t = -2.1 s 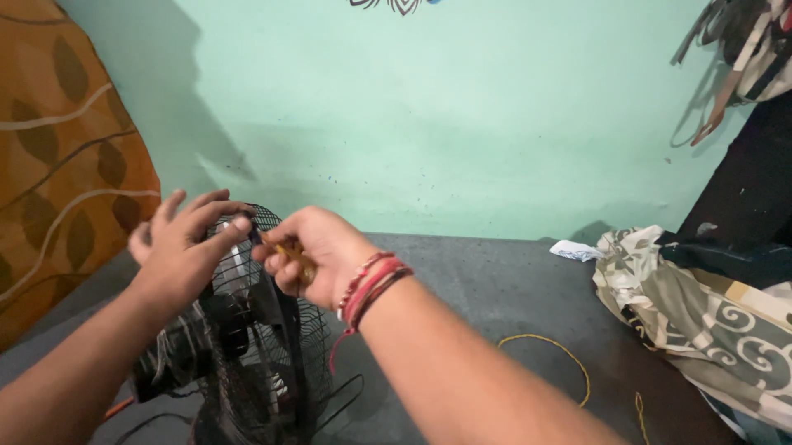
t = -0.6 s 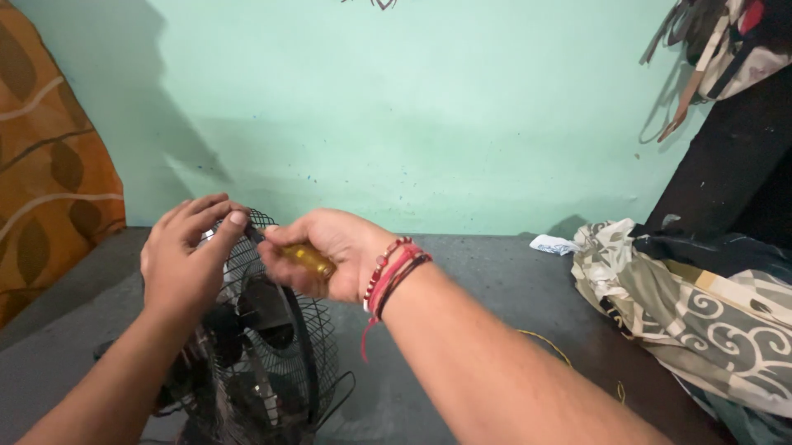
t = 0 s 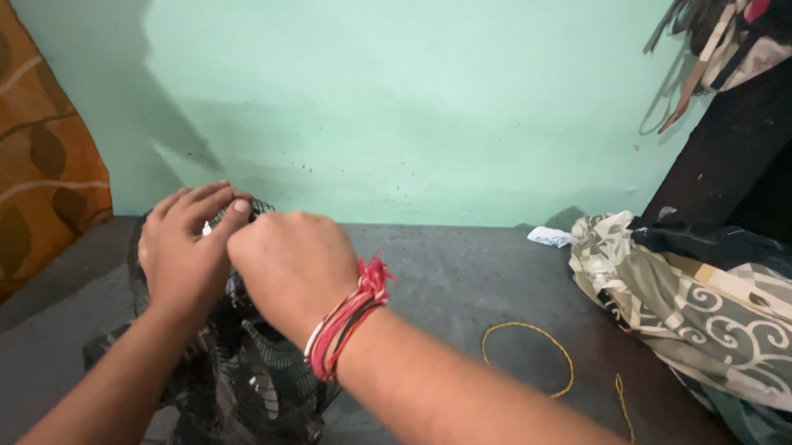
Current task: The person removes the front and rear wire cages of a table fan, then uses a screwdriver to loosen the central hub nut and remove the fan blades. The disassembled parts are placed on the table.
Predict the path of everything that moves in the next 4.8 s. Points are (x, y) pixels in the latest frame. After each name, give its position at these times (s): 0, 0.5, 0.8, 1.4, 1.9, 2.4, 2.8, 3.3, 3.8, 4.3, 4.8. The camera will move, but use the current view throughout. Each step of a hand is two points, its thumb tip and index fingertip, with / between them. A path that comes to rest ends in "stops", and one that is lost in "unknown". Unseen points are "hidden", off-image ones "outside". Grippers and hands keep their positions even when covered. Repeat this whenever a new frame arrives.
yellow-handled screwdriver: (286, 238) (280, 235) (285, 235) (293, 234) (300, 234) (293, 227) (287, 221) (285, 216) stops
black table fan: (223, 340) (230, 329) (225, 332) (231, 324) (231, 325) (230, 327) (239, 314) (238, 324) (243, 311) stops
left hand: (244, 207)/(241, 200) (232, 214)/(242, 198) (238, 221)/(244, 200) (227, 231)/(238, 196) (210, 245)/(239, 197) (199, 243)/(230, 195) (211, 234)/(228, 192) (242, 211)/(235, 199) stops
right hand: (262, 251)/(263, 257) (268, 217)/(274, 233) (283, 231)/(292, 238) (274, 216)/(291, 245) (280, 217)/(283, 231) (287, 226)/(297, 240) (294, 206)/(292, 235) (281, 242)/(281, 248) (287, 216)/(303, 231) (287, 215)/(306, 242) (296, 217)/(312, 239)

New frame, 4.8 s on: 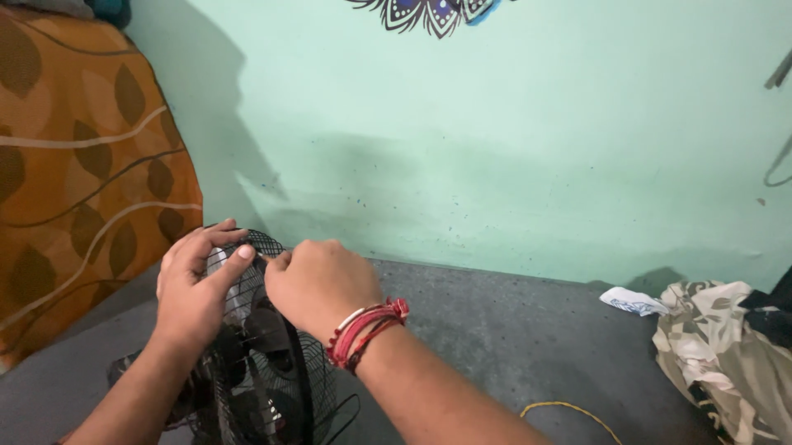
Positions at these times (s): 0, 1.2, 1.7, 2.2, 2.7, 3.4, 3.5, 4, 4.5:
yellow-handled screwdriver: (267, 258) hidden hidden hidden (281, 230) (239, 255) (230, 275) (222, 254) (222, 262)
black table fan: (233, 351) (225, 360) (234, 340) (220, 359) (220, 365) (223, 375) (228, 371) (212, 377) (212, 380)
round wire front cage: (314, 368) (314, 368) (314, 368) (314, 368) (314, 368) (305, 404) (308, 407) (290, 358) (290, 359)
left hand: (248, 254)/(239, 239) (245, 256)/(234, 242) (248, 254)/(236, 243) (245, 263)/(237, 253) (221, 266)/(181, 246) (216, 264)/(203, 246) (207, 271)/(207, 252) (191, 267)/(195, 262) (202, 258)/(203, 256)
right hand: (279, 265)/(298, 287) (255, 267)/(259, 270) (254, 253)/(259, 262) (260, 273)/(258, 271) (247, 272)/(300, 265) (215, 278)/(253, 283) (213, 294)/(259, 305) (242, 299)/(245, 273) (252, 279)/(248, 261)

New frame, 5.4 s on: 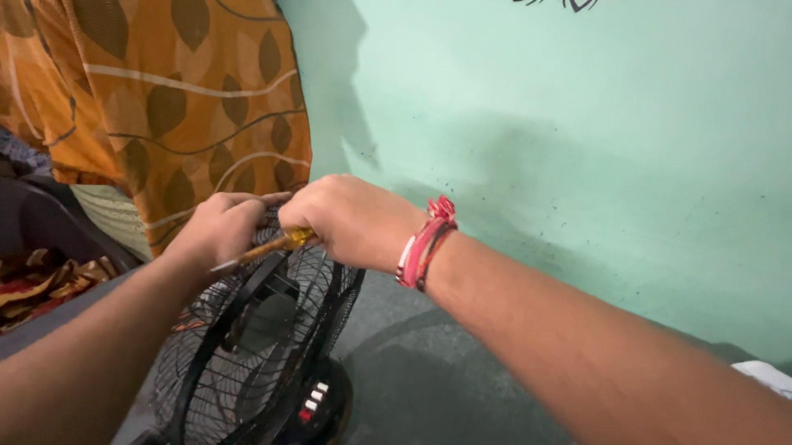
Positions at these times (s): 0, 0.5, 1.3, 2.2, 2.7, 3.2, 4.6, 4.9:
yellow-handled screwdriver: (285, 241) (309, 267) (321, 236) (375, 235) (395, 252) (471, 298) (410, 272) (425, 275)
black table fan: (257, 319) (265, 310) (269, 306) (285, 324) (284, 313) (297, 320) (349, 346) (349, 346)
round wire front cage: (316, 328) (319, 342) (319, 337) (330, 368) (337, 380) (373, 371) (381, 390) (376, 394)
black plastic rim ring: (225, 321) (262, 360) (253, 336) (308, 357) (322, 365) (358, 367) (357, 378) (350, 375)
left hand: (255, 207)/(277, 207) (244, 195)/(271, 190) (255, 196)/(268, 196) (274, 290)/(236, 230) (246, 277)/(221, 220) (246, 273)/(216, 215) (369, 423)/(363, 439) (309, 356)/(331, 391)
right hand: (321, 233)/(306, 231) (327, 275)/(331, 266) (312, 274)/(341, 256) (360, 266)/(374, 268) (366, 282)/(387, 279) (430, 320)/(456, 312) (424, 300)/(425, 291) (423, 308)/(433, 307)

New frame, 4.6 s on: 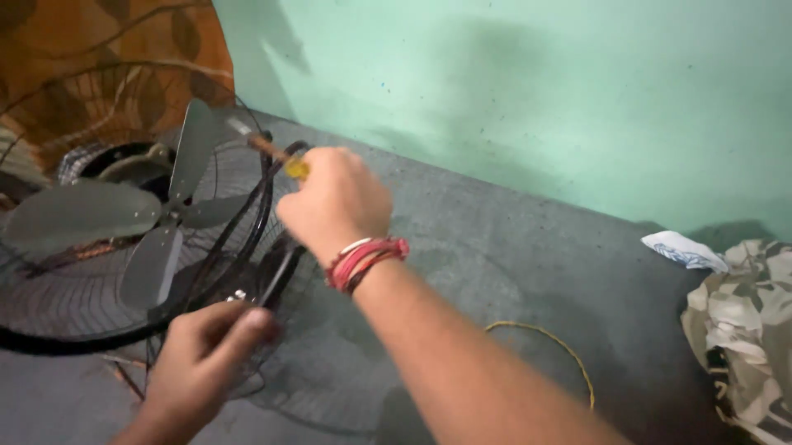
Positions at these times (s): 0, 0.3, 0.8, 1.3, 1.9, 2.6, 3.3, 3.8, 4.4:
yellow-handled screwdriver: (287, 161) (308, 166) (396, 225) (364, 160) (270, 135) (390, 163) (416, 198) (429, 137) (301, 176)
round wire front cage: (266, 284) (263, 290) (292, 305) (269, 302) (376, 354) (411, 339) (434, 324) (426, 319) (426, 319)
black plastic rim ring: (247, 278) (242, 276) (268, 298) (255, 296) (366, 341) (390, 328) (414, 319) (378, 292) (296, 310)
left hand: (267, 320)/(268, 337) (195, 262)/(231, 296) (327, 280)/(314, 287) (284, 269)/(283, 291) (313, 229)/(371, 243) (373, 223)/(372, 203) (420, 231)/(438, 213) (397, 213)/(417, 216) (248, 201)/(264, 196)
right hand: (305, 191)/(308, 182) (308, 201)/(322, 201) (377, 248)/(389, 258) (332, 195)/(354, 201) (288, 170)/(292, 160) (364, 192)/(373, 188) (435, 208)/(436, 208) (391, 152)/(426, 183) (278, 186)/(300, 193)

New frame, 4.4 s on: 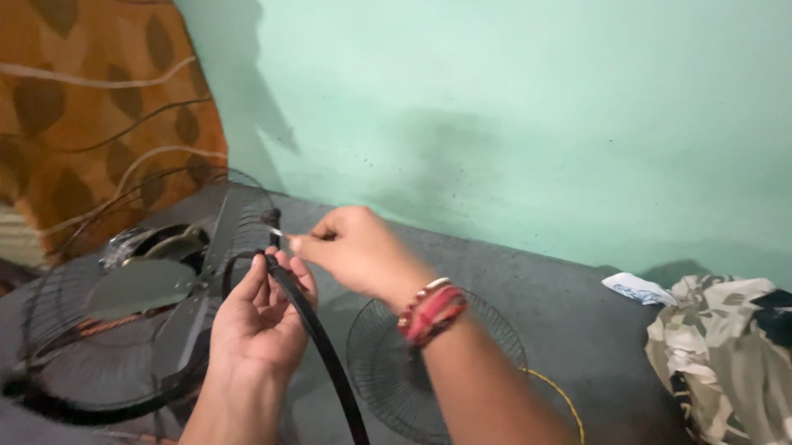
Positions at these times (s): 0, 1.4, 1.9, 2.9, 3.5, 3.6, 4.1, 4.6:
yellow-handled screwdriver: (304, 240) outside outside outside outside (5, 348) outside (47, 344)
black plastic rim ring: (297, 358) outside outside outside outside outside outside outside
left hand: (254, 263)/(267, 258) outside outside outside/(1, 356) outside outside (3, 337)/(10, 335) (46, 335)/(53, 326)
right hand: (287, 249)/(303, 253) outside outside outside/(17, 384) outside outside/(17, 356) outside (39, 344)/(87, 338)

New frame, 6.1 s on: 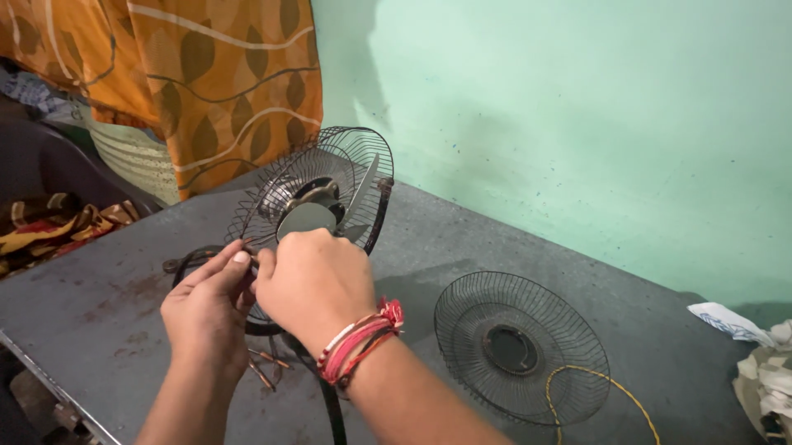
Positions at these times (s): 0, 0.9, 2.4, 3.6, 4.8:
yellow-handled screwdriver: (256, 260) (300, 254) (642, 243) (564, 378) (331, 266)
black table fan: (322, 220) (322, 220) (322, 220) (322, 220) (302, 215)
black plastic rim ring: (266, 358) (270, 358) (560, 245) (522, 338) (483, 318)
left hand: (241, 255)/(240, 244) (261, 253)/(261, 243) (697, 217)/(635, 189) (497, 423)/(500, 413) (295, 143)/(292, 127)
right hand: (262, 251)/(289, 273) (283, 258)/(317, 270) (633, 233)/(620, 256) (559, 369)/(562, 386) (307, 256)/(319, 275)

